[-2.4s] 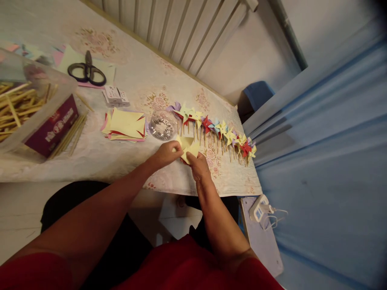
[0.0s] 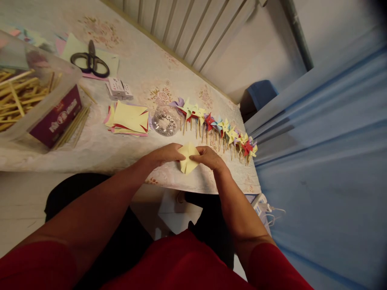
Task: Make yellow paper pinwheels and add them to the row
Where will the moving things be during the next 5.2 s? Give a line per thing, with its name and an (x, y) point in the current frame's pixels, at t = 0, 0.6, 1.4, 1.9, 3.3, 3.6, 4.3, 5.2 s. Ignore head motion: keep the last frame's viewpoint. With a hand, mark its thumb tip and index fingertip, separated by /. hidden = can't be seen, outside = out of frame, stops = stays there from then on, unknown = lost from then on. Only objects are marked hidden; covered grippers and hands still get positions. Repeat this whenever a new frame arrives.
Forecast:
yellow paper pinwheel: (189, 158) (190, 152) (187, 148) stops
left hand: (184, 159)/(187, 155) (189, 150)/(190, 146) (189, 152)/(190, 151) (189, 148)/(191, 146) (190, 150)/(187, 153) unknown
right hand: (191, 158)/(190, 159) (192, 152)/(191, 152) (190, 150)/(189, 149) (204, 146)/(204, 146) (191, 152)/(191, 156) stops

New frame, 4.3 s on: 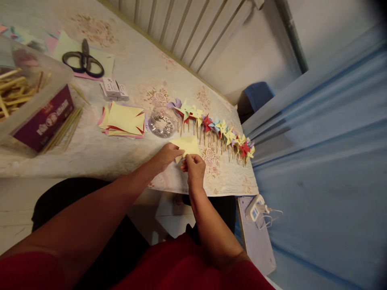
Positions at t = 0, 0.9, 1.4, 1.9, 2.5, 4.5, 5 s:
yellow paper pinwheel: (186, 147) (186, 149) (186, 149) (185, 149) (186, 149) (189, 158) (191, 154)
left hand: (185, 155)/(185, 157) (186, 155)/(185, 157) (187, 154)/(186, 156) (186, 155)/(186, 156) (186, 155)/(184, 156) (184, 163)/(192, 157) (188, 147)/(187, 149)

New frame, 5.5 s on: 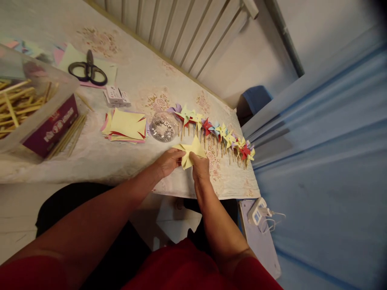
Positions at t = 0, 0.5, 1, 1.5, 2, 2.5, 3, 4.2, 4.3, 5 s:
left hand: (189, 153)/(187, 153) (188, 153)/(187, 155) (188, 153)/(189, 153) (186, 153)/(185, 155) (188, 154)/(185, 160) (188, 154)/(185, 158) (188, 155)/(186, 159) (187, 154)/(183, 160) stops
right hand: (190, 152)/(188, 149) (187, 153)/(186, 150) (193, 153)/(192, 152) (189, 166)/(189, 161) (188, 157)/(187, 161) stops

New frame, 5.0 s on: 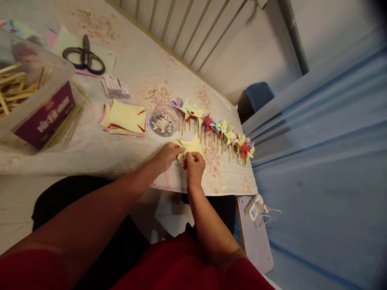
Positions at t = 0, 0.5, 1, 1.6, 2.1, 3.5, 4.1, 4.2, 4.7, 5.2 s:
yellow paper pinwheel: (189, 148) (189, 148) (189, 148) (190, 150) (191, 159) (191, 151) (187, 151) (187, 151) (186, 149) (186, 148)
left hand: (188, 150)/(183, 154) (187, 151)/(185, 154) (188, 151)/(186, 153) (187, 152)/(188, 151) (188, 160)/(187, 159) (191, 151)/(188, 151) (190, 150)/(187, 148) (191, 150)/(188, 149) (188, 148)/(187, 147) (185, 148)/(185, 149)
right hand: (188, 153)/(188, 158) (187, 153)/(187, 158) (187, 152)/(186, 157) (210, 151)/(213, 148) (196, 155)/(195, 154) (192, 152)/(191, 149) (188, 150)/(186, 149) (187, 150)/(186, 150) (203, 154)/(203, 152) (187, 161)/(185, 156)

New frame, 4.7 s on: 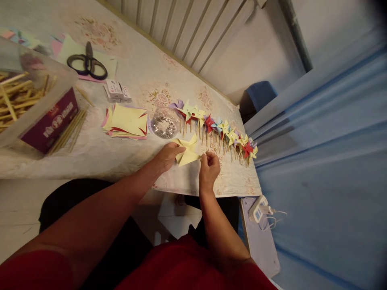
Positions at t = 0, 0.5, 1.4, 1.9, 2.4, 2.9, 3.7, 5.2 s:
right hand: (205, 155)/(205, 153) (188, 163)/(187, 158) (190, 155)/(190, 158) (190, 155)/(189, 158) (189, 154)/(189, 158) (189, 154)/(188, 158) (199, 161)/(199, 162) (165, 125)/(163, 127)

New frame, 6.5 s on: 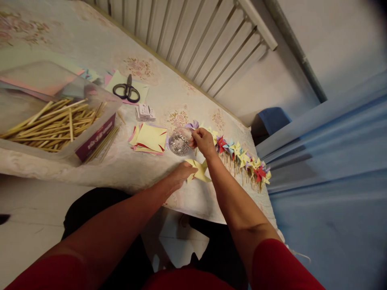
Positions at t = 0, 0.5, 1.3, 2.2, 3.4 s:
yellow paper pinwheel: (198, 170) (198, 166) (199, 163) stops
small metal pin: (192, 132) (222, 162) hidden hidden (201, 168)
left hand: (200, 171)/(197, 172) (198, 167)/(196, 166) (199, 165)/(197, 164) (201, 163)/(197, 162) (202, 166)/(199, 165)
right hand: (192, 133)/(193, 135) (223, 162)/(222, 164) (204, 189)/(200, 190) (203, 188)/(200, 190) (204, 169)/(201, 171)

